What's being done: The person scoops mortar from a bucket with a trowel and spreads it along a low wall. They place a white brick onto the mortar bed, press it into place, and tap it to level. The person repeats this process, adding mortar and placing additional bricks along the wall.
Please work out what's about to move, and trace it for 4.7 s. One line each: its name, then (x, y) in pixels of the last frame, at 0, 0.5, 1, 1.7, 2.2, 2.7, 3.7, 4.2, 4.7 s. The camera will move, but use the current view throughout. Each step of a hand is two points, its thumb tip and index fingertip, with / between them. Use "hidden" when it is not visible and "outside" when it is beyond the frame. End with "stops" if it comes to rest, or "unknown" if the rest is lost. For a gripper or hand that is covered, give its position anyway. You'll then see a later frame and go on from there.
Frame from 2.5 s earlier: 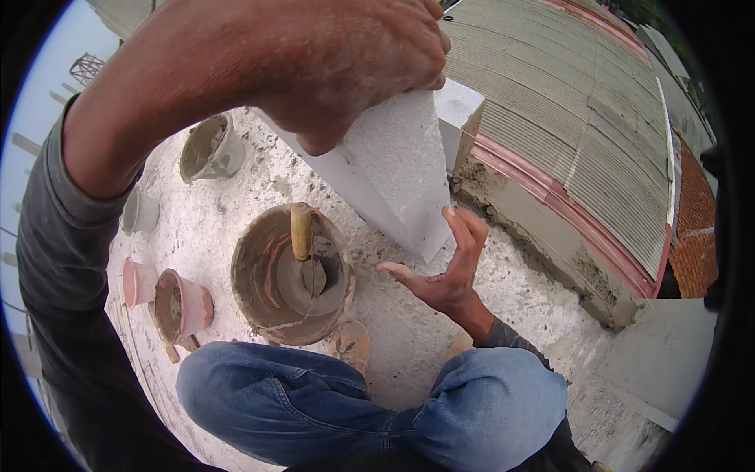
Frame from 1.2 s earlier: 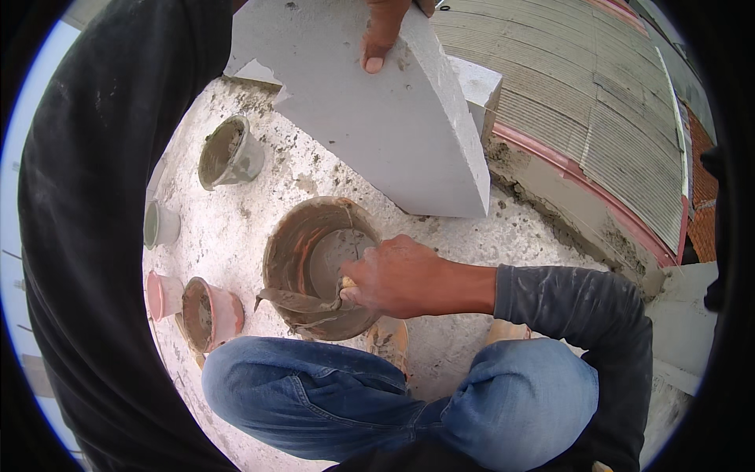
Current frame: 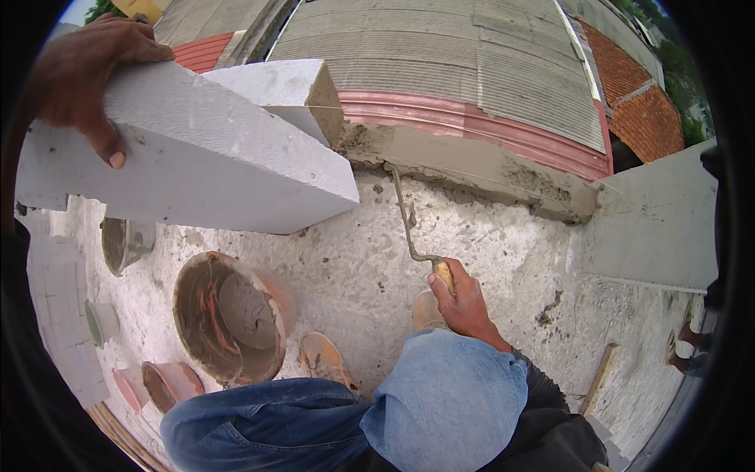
large white concrete block: (201, 153) (197, 157) (200, 164) (185, 166) (196, 166) (214, 160) (212, 164) (211, 157) (203, 156)
trowel with wooden handle: (415, 250) (409, 210) (403, 196) (402, 212) (442, 228) (453, 256) (443, 254) (465, 182) (486, 138)
left hand: (104, 178)/(154, 47) (94, 193)/(141, 52) (100, 195)/(144, 60) (85, 211)/(132, 77) (95, 224)/(141, 75) (94, 214)/(140, 77) (90, 191)/(141, 83) (96, 223)/(147, 73) (94, 210)/(145, 73)
right hand: (434, 274)/(438, 263) (420, 231)/(422, 231) (419, 211)/(431, 223) (416, 230)/(425, 243) (454, 251)/(457, 266) (460, 277)/(459, 294) (456, 277)/(464, 290) (495, 200)/(494, 225) (511, 178)/(520, 162)

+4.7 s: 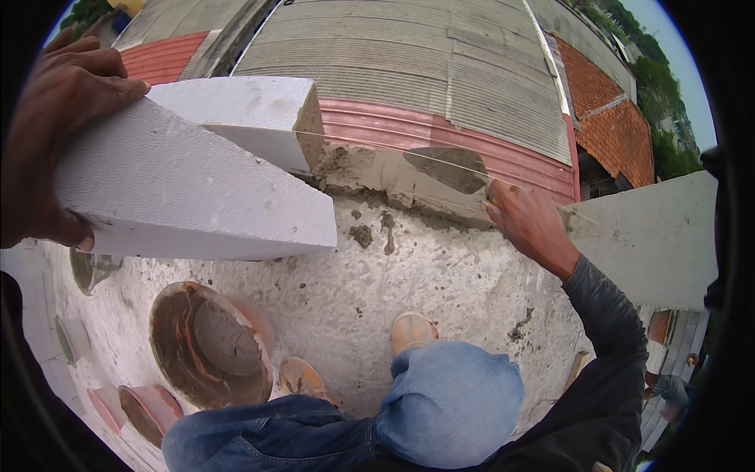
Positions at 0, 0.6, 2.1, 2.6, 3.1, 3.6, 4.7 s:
large white concrete block: (183, 189) (181, 188) (171, 197) (163, 208) (171, 206) (151, 234) (149, 241)
trowel with wooden handle: (478, 179) (465, 203) (448, 178) (451, 199) (429, 186) (448, 168) (439, 163)
left hand: (65, 249)/(120, 87) (71, 246)/(122, 86) (101, 225)/(142, 75) (105, 233)/(144, 94) (110, 216)/(155, 86) (104, 251)/(135, 119) (126, 252)/(132, 111)
right hand: (491, 208)/(501, 193) (477, 228)/(483, 205) (470, 213)/(468, 199) (471, 226)/(470, 212) (438, 214)/(440, 211) (460, 196)/(461, 192) (456, 185)/(461, 187)

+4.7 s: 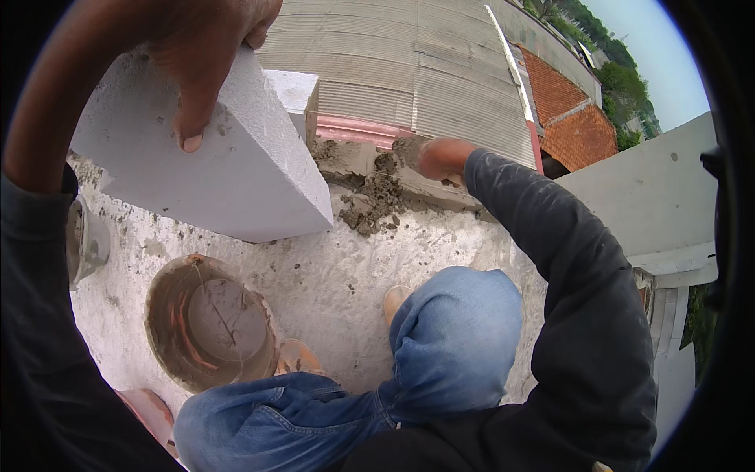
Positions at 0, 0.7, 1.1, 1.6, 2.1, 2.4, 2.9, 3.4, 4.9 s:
large white concrete block: (215, 156) (215, 148) (217, 147) (218, 148) (217, 148) (217, 147) (211, 148) (202, 147) (218, 148)
trowel with wooden handle: (416, 153) (430, 147) (420, 175) (411, 143) (424, 147) (417, 156) (416, 146) (459, 223) (399, 228)
left hand: (208, 147)/(213, 56) (186, 153)/(215, 68) (187, 150)/(206, 73) (195, 152)/(217, 62) (187, 147)/(209, 70) (186, 145)/(222, 53) (168, 159)/(222, 39) (137, 161)/(212, 19) (85, 185)/(181, 36)
right hand: (432, 171)/(435, 173) (440, 174)/(444, 168) (442, 201)/(440, 188) (427, 177)/(426, 166) (444, 173)/(448, 163) (431, 177)/(434, 170) (435, 171)/(437, 169) (464, 260)/(477, 243) (408, 232)/(401, 251)

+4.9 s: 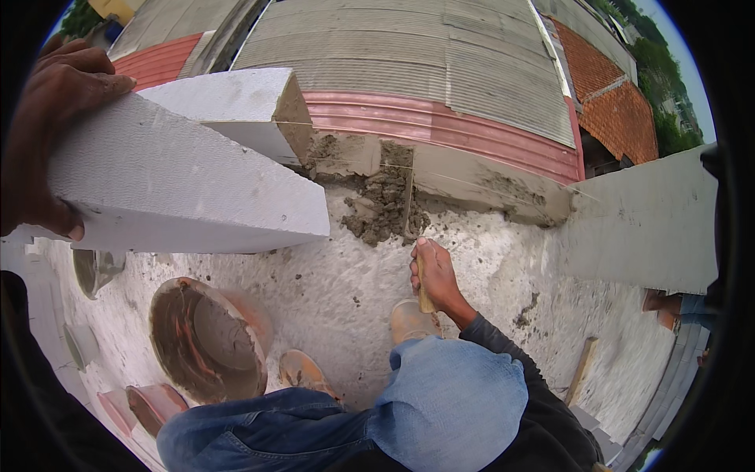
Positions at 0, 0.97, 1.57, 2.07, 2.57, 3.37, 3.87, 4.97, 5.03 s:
large white concrete block: (171, 183) hidden (192, 187) (186, 188) (180, 186) (173, 184) stops
trowel with wooden handle: (412, 234) (413, 221) (413, 207) (424, 263) (476, 193) (441, 147) (412, 146) (424, 176) (428, 170)
right hand: (421, 239)/(414, 259) (423, 220)/(428, 245) (424, 203)/(429, 228) (443, 271)/(457, 280) (481, 247)/(487, 220) (469, 189)/(464, 171) (449, 183)/(451, 184) (457, 220)/(459, 219) (467, 215)/(463, 208)

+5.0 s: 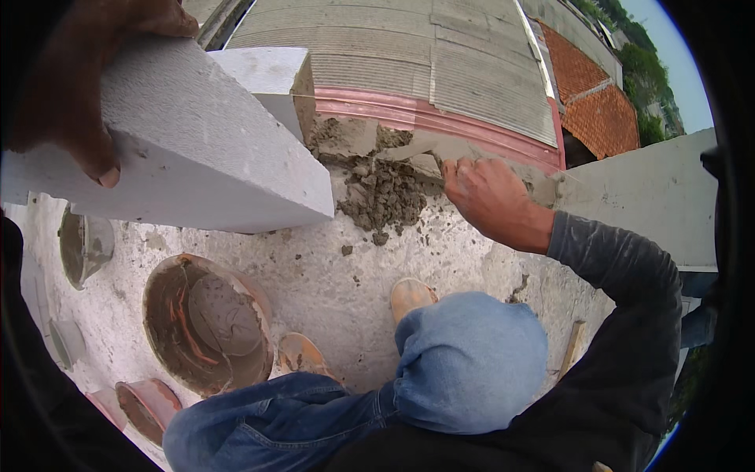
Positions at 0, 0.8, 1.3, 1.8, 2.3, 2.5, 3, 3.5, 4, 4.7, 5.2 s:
large white concrete block: (191, 142) (202, 145) (207, 143) (210, 142) (204, 144) (203, 146) (188, 155) (211, 140) (104, 152) hidden (532, 67)
trowel with wooden handle: (429, 151) (418, 211) (421, 208) (420, 219) (438, 224) (425, 195) (430, 191) (444, 239) stops
left hand: (73, 200)/(150, 30) (78, 193)/(158, 21) (90, 184)/(172, 14) (113, 208)/(203, 15) (74, 196)/(157, 23) (73, 191)/(156, 22) (64, 122)/(133, 25) (64, 201)/(182, 23) (86, 194)/(127, 90) unknown
right hand: (465, 193)/(462, 187) (399, 244)/(411, 226) (397, 240)/(405, 231) (403, 250)/(413, 239) (436, 265)/(441, 248) (431, 229)/(434, 215) (432, 225)/(437, 213) (448, 273)/(456, 264) (264, 243)/(266, 134) (577, 158)/(630, 5) (622, 158)/(616, 68)

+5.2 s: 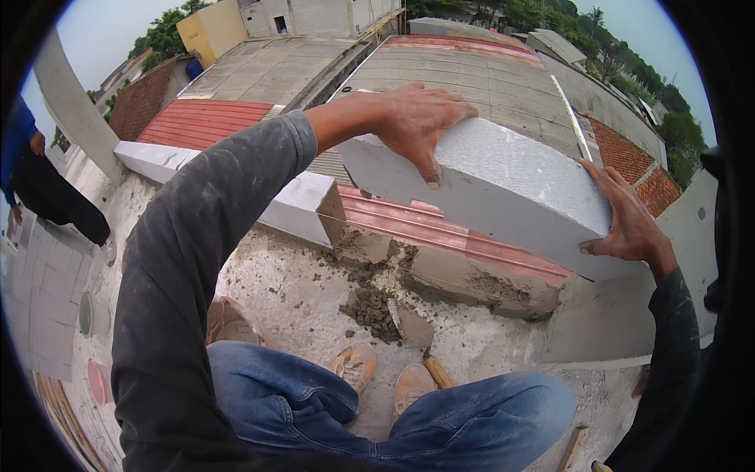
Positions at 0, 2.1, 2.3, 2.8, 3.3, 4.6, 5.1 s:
large white concrete block: (490, 189) (451, 237) (452, 238) (471, 247) (478, 249) (443, 283) (443, 283)
trowel with wooden handle: (421, 342) (421, 342) (421, 342) (421, 342) (421, 342) (389, 322) (382, 313)
left hand: (427, 187)/(470, 113) (394, 241)/(404, 200) (391, 242)/(405, 198) (386, 242)/(396, 196) (413, 216)/(409, 198) unknown
right hand: (594, 254)/(585, 162) (524, 246)/(526, 237) (523, 248)/(526, 237) (518, 249)/(524, 239) (497, 304)/(506, 285) (401, 326)/(390, 337) (396, 314)/(389, 332)

